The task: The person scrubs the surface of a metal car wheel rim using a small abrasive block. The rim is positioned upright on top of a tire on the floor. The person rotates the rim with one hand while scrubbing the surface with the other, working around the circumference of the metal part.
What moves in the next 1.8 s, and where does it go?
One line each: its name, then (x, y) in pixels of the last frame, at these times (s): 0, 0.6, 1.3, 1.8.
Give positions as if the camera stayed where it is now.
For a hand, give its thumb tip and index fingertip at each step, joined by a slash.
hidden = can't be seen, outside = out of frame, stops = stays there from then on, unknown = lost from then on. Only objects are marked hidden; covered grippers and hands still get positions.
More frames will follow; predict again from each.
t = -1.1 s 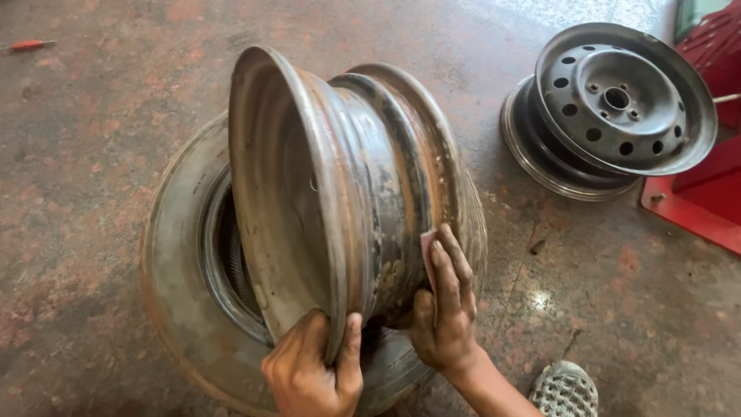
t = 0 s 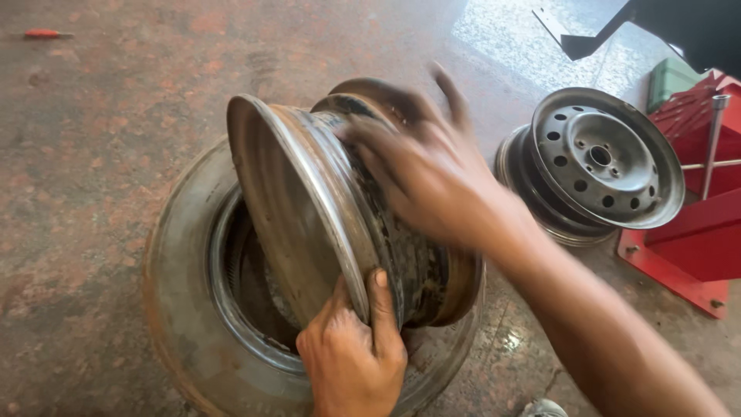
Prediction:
rusty metal wheel rim: (353, 214) (342, 203) (362, 191) (364, 205)
left hand: (379, 269)/(371, 268) (379, 304)/(380, 319) (348, 230)/(367, 262) (357, 232)/(366, 263)
right hand: (367, 152)/(349, 132) (378, 190)/(373, 123) (391, 245)/(385, 182) (382, 173)/(375, 135)

